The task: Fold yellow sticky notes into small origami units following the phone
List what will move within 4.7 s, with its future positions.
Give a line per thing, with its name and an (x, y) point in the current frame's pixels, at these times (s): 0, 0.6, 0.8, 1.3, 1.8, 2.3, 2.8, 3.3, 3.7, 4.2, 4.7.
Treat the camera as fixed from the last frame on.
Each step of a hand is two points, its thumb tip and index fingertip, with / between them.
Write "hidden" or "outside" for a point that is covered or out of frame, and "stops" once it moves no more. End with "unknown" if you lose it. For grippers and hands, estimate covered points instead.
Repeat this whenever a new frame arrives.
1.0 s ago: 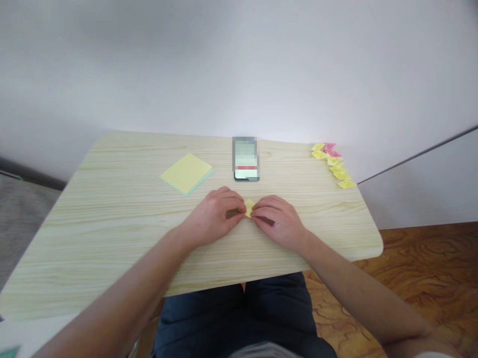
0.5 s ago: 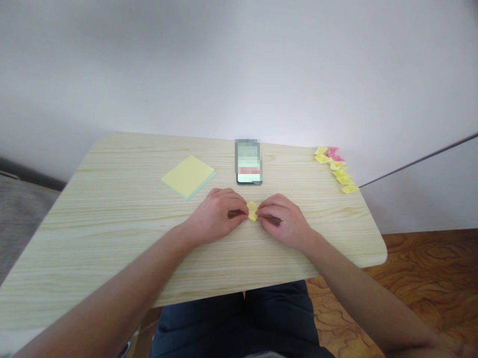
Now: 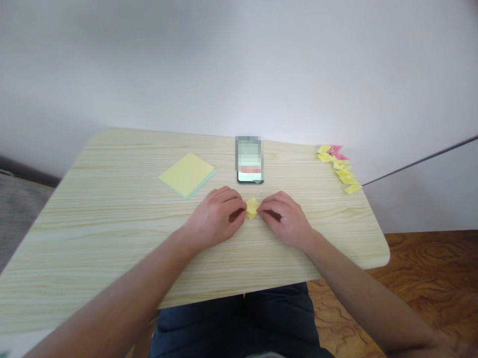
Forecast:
left hand: (244, 212)/(248, 212) (243, 208)/(244, 210) (243, 207)/(243, 209) (247, 202)/(241, 207) (245, 203)/(242, 204) (244, 202)/(251, 201) (241, 205)/(240, 206) stops
right hand: (263, 213)/(257, 212) (262, 209)/(259, 208) (260, 207)/(260, 207) (259, 205)/(263, 208) (258, 204)/(264, 207) (262, 205)/(256, 201) (254, 206)/(254, 203) (260, 206)/(254, 204) (263, 206)/(254, 203) (253, 207)/(255, 205) (255, 205)/(252, 198)

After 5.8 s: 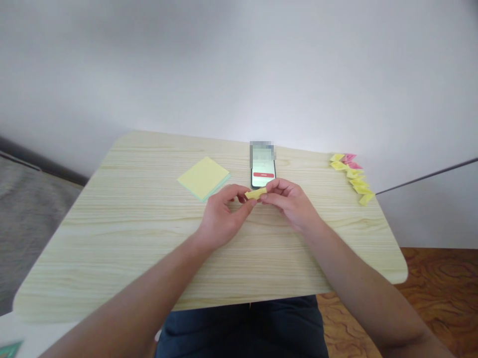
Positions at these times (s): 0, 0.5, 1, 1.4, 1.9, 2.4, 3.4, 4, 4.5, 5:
right hand: (261, 199)/(266, 193) (263, 201)/(266, 191) (263, 203)/(263, 196) (266, 198)/(264, 196) (265, 196)/(268, 196) (263, 199)/(261, 189) (263, 197)/(264, 201) (259, 203)/(260, 208) (259, 203)/(259, 211) (264, 197)/(264, 200)

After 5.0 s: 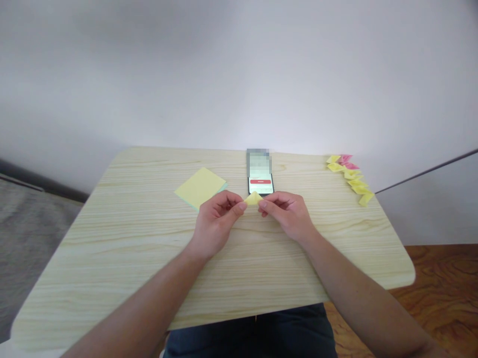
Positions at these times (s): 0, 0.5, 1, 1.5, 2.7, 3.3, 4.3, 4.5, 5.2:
folded yellow sticky note: (253, 199) (254, 212) (252, 207) (253, 210) (257, 209) (255, 205) (254, 207) (255, 210) (255, 211)
left hand: (248, 204)/(243, 206) (252, 208)/(251, 218) (246, 202)/(246, 215) (247, 205)/(249, 216) (256, 212)/(251, 205) (254, 210)/(248, 206) (251, 210)/(250, 202) (255, 212)/(253, 206) (254, 211)/(250, 207)
right hand: (260, 205)/(260, 208) (261, 206)/(262, 208) (258, 213)/(255, 200) (258, 214)/(253, 201) (259, 207)/(249, 203) (259, 209)/(251, 213) (262, 211)/(254, 203) (262, 212)/(258, 207) (262, 211)/(260, 213)

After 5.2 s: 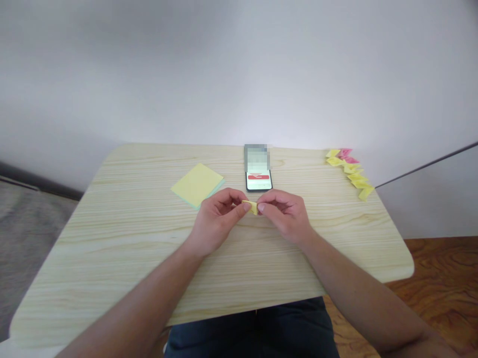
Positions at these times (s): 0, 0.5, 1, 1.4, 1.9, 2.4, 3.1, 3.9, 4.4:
left hand: (252, 206)/(248, 203) (249, 205)/(247, 202) (251, 210)/(254, 209) (248, 209)/(250, 209) (250, 210)/(254, 208) (250, 212)/(253, 211) (246, 212)/(250, 212) (242, 217)/(250, 216) (245, 211)/(252, 210)

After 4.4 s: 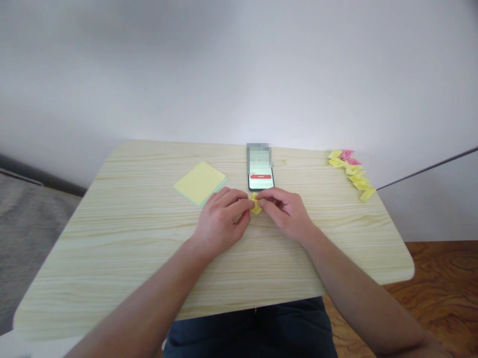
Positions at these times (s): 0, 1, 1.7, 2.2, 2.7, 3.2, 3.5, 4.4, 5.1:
left hand: (247, 210)/(254, 209) (247, 202)/(248, 199) (247, 203)/(248, 201) (250, 206)/(251, 201) (248, 206)/(250, 202) (247, 204)/(251, 202) (246, 204)/(249, 205) (247, 207)/(244, 213) (249, 208)/(247, 213)
right hand: (262, 202)/(255, 201) (258, 205)/(265, 203) (260, 203)/(258, 204) (258, 206)/(257, 209) (258, 207)/(257, 211) (259, 205)/(257, 209) (258, 206)/(257, 209) (255, 203)/(256, 206) (257, 206)/(260, 215)

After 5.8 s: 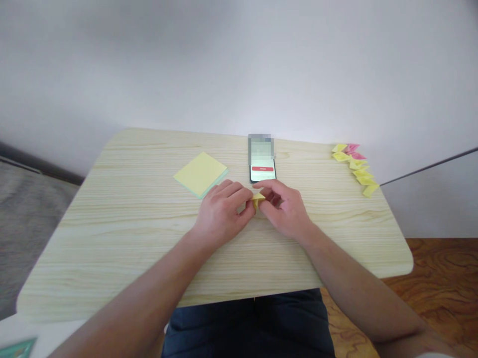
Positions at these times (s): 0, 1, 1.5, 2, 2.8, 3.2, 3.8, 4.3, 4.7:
left hand: (249, 200)/(251, 205) (251, 199)/(252, 197) (250, 202)/(253, 196) (252, 205)/(255, 196) (248, 201)/(252, 192) (252, 202)/(255, 194) (256, 204)/(257, 198) (255, 203)/(260, 199) (255, 202)/(260, 193)
right hand: (261, 203)/(254, 190) (259, 196)/(258, 197) (260, 198)/(258, 200) (259, 200)/(258, 201) (259, 193)/(257, 193) (261, 193)/(261, 199) (261, 195)/(261, 201) (261, 198)/(264, 206) (261, 197)/(256, 202)

